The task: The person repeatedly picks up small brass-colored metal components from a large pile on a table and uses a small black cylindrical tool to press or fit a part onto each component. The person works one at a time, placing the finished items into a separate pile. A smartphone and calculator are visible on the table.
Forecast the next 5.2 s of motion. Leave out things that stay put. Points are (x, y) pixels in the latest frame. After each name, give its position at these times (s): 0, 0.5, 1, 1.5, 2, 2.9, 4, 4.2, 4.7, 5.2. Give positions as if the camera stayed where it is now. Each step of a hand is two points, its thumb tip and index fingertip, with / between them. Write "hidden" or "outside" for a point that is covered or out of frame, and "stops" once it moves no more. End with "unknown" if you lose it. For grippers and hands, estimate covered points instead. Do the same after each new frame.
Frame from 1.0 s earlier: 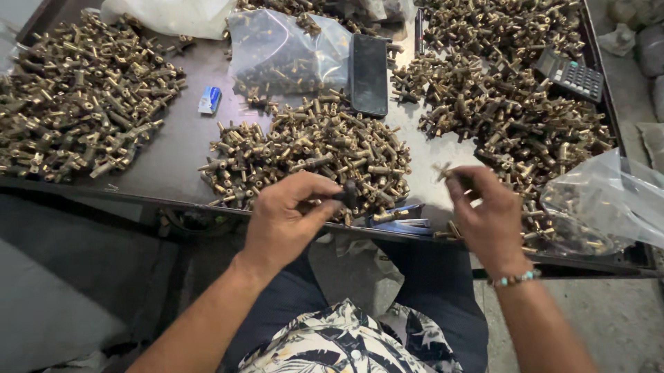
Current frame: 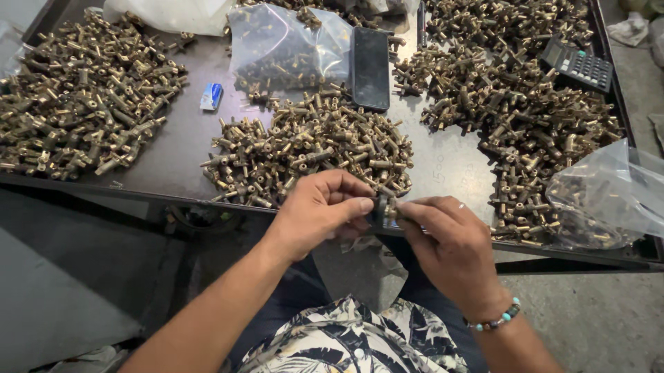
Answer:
black cylindrical tool: (378, 209) (376, 210) (310, 169) (330, 177) (365, 201) (373, 202) (345, 184) (361, 192) (385, 189) (373, 203)
small brass component: hidden hidden hidden hidden (440, 168) (387, 201) hidden hidden hidden hidden
small brass component: hidden hidden hidden hidden hidden hidden (470, 178) (464, 165) (406, 190) (389, 203)
left hand: (368, 205)/(371, 196) (355, 218)/(361, 206) (296, 177)/(297, 157) (311, 179)/(315, 167) (348, 203)/(352, 188) (357, 196)/(364, 191) (334, 197)/(332, 183) (347, 201)/(346, 187) (370, 199)/(373, 184) (361, 199)/(367, 193)
right hand: (403, 222)/(405, 207) (402, 213)/(393, 215) (367, 172)/(385, 127) (488, 158)/(500, 145) (449, 163)/(451, 156) (403, 217)/(399, 202) (463, 182)/(484, 173) (457, 169)/(462, 166) (423, 198)/(419, 189) (404, 219)/(404, 206)

